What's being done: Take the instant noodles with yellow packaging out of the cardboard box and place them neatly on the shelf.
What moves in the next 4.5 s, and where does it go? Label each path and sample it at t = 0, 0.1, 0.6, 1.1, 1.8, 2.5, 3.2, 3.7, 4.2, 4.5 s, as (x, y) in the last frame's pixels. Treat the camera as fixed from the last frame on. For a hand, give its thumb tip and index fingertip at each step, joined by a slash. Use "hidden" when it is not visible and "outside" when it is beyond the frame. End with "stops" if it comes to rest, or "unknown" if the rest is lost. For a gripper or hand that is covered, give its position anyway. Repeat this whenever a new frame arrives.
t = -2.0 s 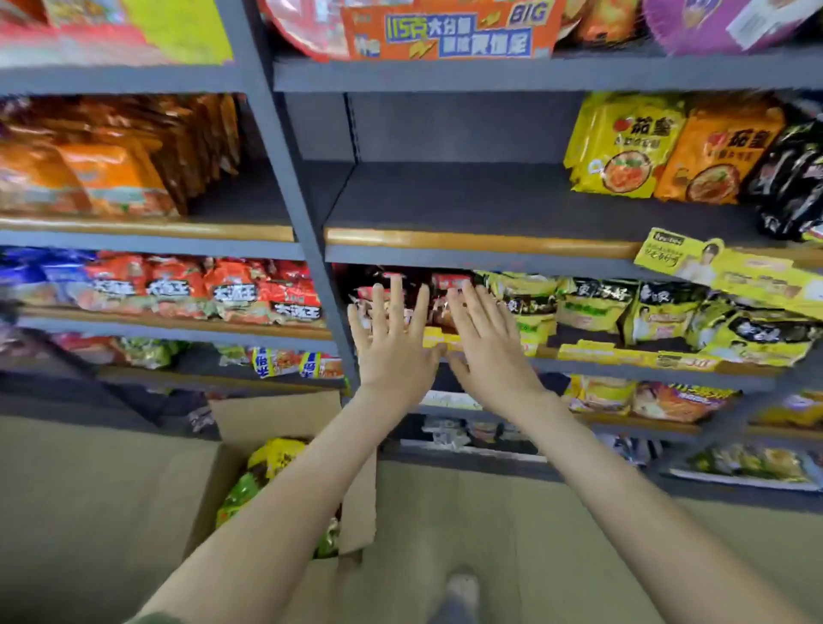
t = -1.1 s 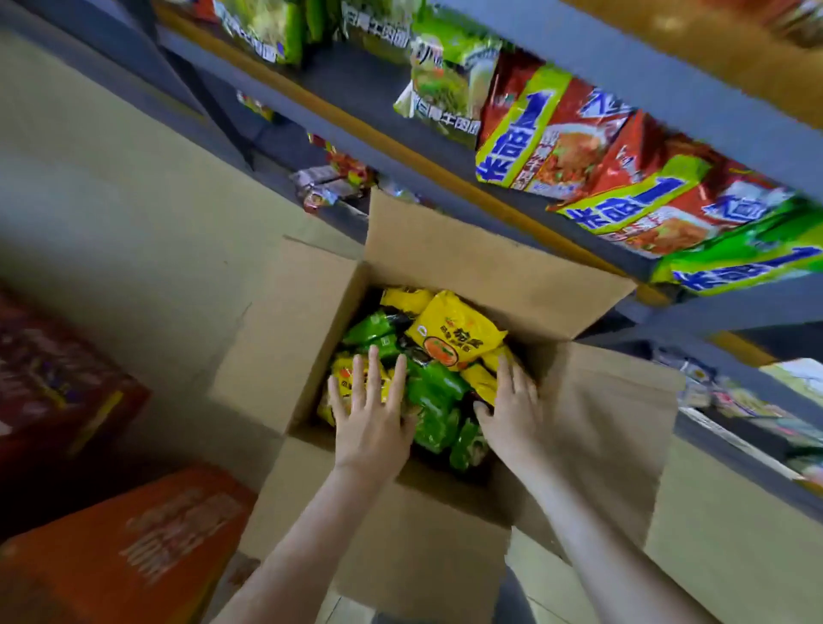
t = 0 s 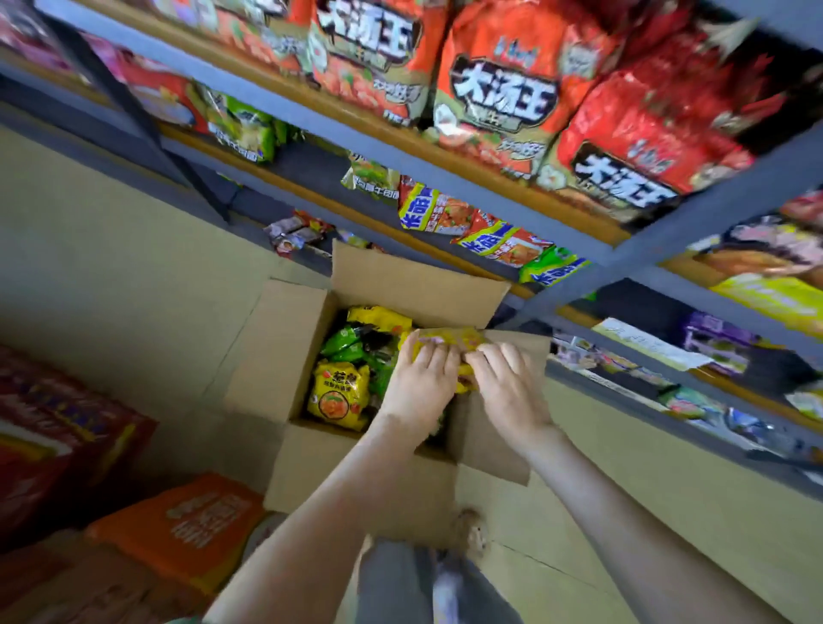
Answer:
yellow instant noodle packet: (450, 350) (480, 360) outside outside outside outside outside outside stops
left hand: (438, 365)/(440, 359) (471, 378)/(473, 367) outside unknown
right hand: (478, 363)/(469, 356) (521, 384)/(502, 355) outside unknown

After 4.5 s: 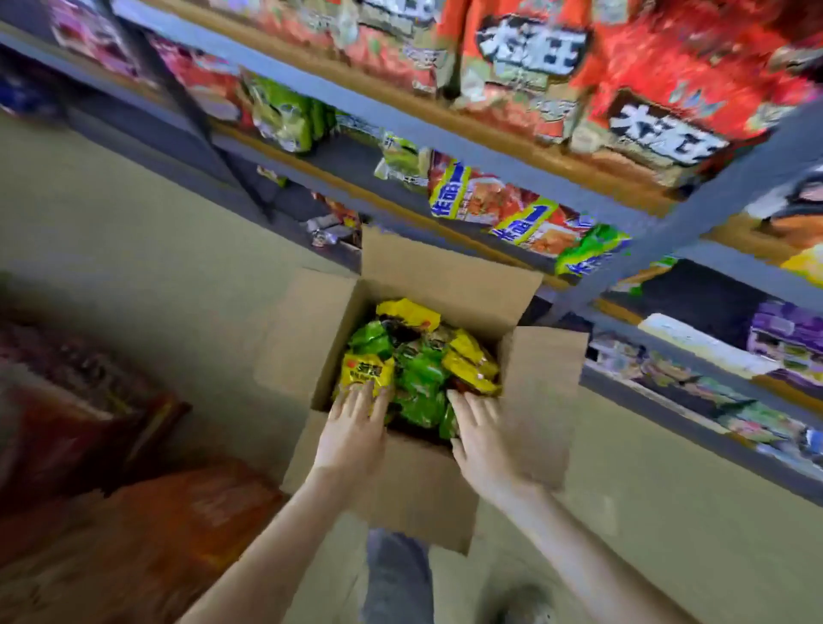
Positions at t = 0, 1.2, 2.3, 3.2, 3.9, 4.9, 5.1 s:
yellow instant noodle packet: (365, 376) (376, 370) hidden hidden hidden outside outside
left hand: (370, 474)/(370, 423) (394, 384)/(397, 386) unknown
right hand: (455, 474)/(454, 416) (429, 407)/(417, 373) unknown

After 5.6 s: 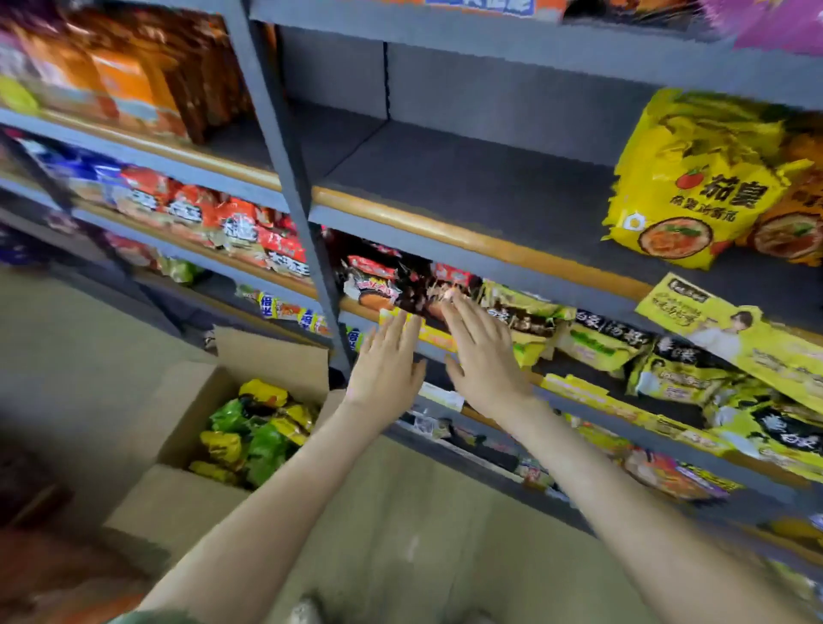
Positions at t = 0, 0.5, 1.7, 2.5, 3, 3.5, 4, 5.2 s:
yellow instant noodle packet: (288, 428) (288, 428) (247, 407) (294, 410) (471, 345) (706, 231) (697, 223) (702, 222)
left hand: (423, 353)/(415, 309) (206, 417)/(208, 383) (218, 421)/(226, 389) (285, 401)/(288, 376) (454, 332)/(444, 319) (667, 227)/(648, 207) (676, 218)/(657, 176) (677, 256)/(710, 190)
right hand: (445, 354)/(445, 302) (256, 404)/(257, 368) (249, 410)/(259, 411) (298, 396)/(320, 365) (461, 383)/(545, 308) (695, 269)/(811, 205) (702, 258)/(796, 174) (694, 277)/(735, 200)

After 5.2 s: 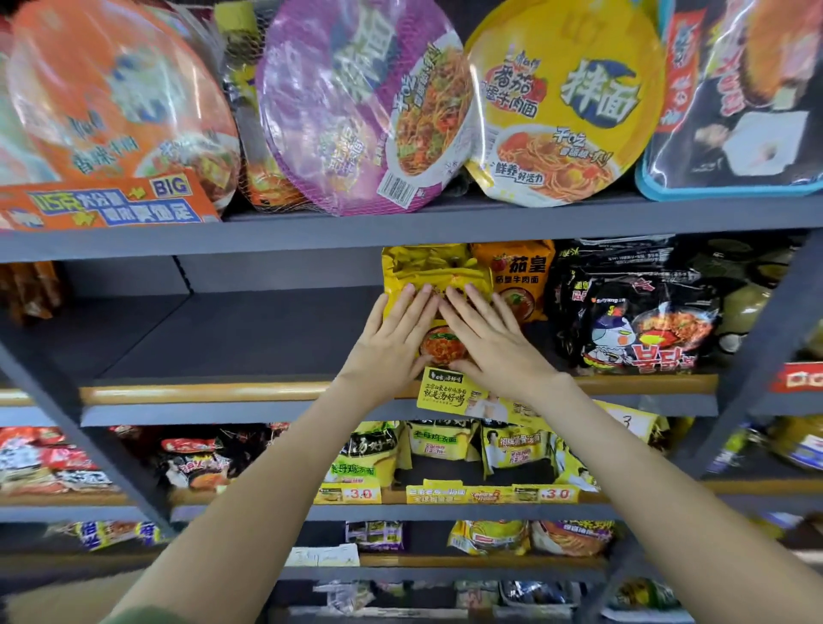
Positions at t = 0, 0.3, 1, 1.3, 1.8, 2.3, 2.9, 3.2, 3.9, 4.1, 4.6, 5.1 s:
yellow instant noodle packet: hidden hidden hidden outside outside outside outside outside (219, 476) (225, 377) (293, 334) (289, 330)
left hand: (430, 350)/(427, 294) (418, 357)/(406, 301) outside outside outside outside outside outside/(9, 566) (223, 441)/(213, 428) (221, 358)/(221, 368) (287, 315)/(290, 329) (301, 340)/(303, 300)
right hand: (451, 361)/(444, 297) (435, 372)/(430, 310) outside outside outside outside outside (10, 622)/(10, 611) (255, 437)/(293, 361) (246, 447)/(251, 346) (289, 353)/(296, 300) (285, 354)/(301, 304)

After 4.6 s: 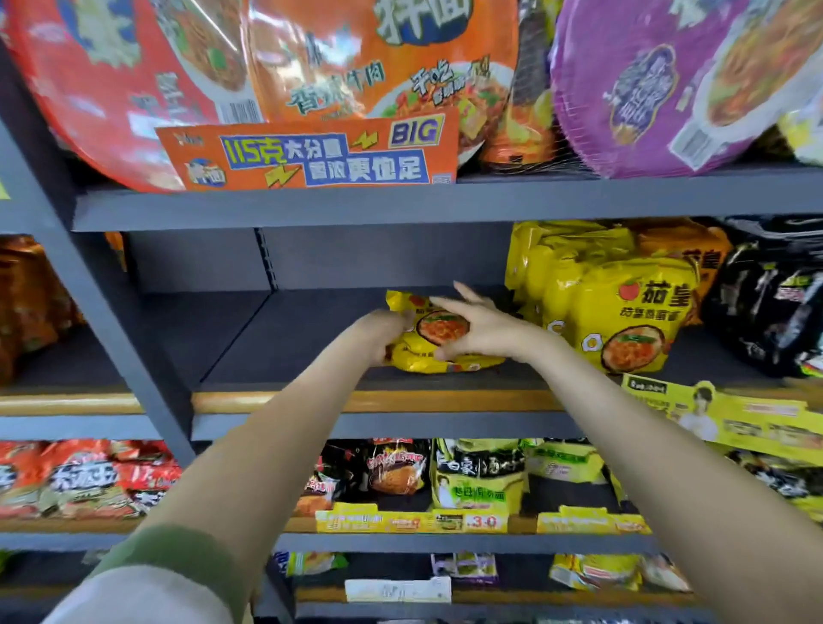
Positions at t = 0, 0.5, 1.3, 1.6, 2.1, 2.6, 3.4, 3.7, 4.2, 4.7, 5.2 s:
yellow instant noodle packet: (441, 333) (437, 330) (457, 254) (470, 251) (458, 268) (469, 265) stops
left hand: (418, 312)/(413, 329) (440, 341)/(431, 297) (432, 281)/(445, 241) (447, 277)/(459, 242) (453, 288)/(454, 248) (305, 451)/(290, 410) outside outside outside outside outside
right hand: (433, 356)/(429, 296) (422, 358)/(426, 301) (451, 290)/(452, 237) (481, 272)/(466, 237) (456, 293)/(470, 243) (333, 464)/(330, 416) outside outside outside outside outside

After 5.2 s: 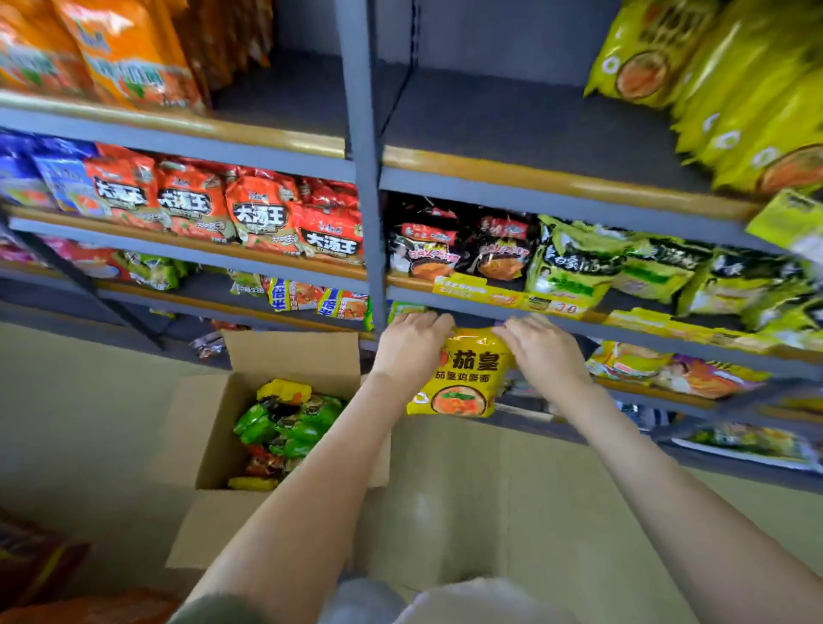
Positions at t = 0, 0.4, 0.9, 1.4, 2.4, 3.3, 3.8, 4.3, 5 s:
yellow instant noodle packet: (460, 374) (629, 252) (652, 137) (633, 147) (675, 79) (665, 54) (665, 59) (695, 48) hidden
left hand: (422, 388)/(436, 349) (573, 220)/(588, 216) (631, 71)/(629, 78) (599, 140)/(614, 103) (627, 93)/(640, 40) (613, 80)/(658, 14) (623, 92)/(655, 19) (599, 141)/(588, 102) (294, 416)/(287, 397)
right hand: (494, 329)/(513, 343) (581, 289)/(651, 209) (594, 207)/(633, 109) (579, 226)/(599, 144) (627, 128)/(663, 34) (647, 65)/(677, 6) (641, 98)/(675, 23) (609, 159)/(621, 123) (349, 393)/(338, 368)

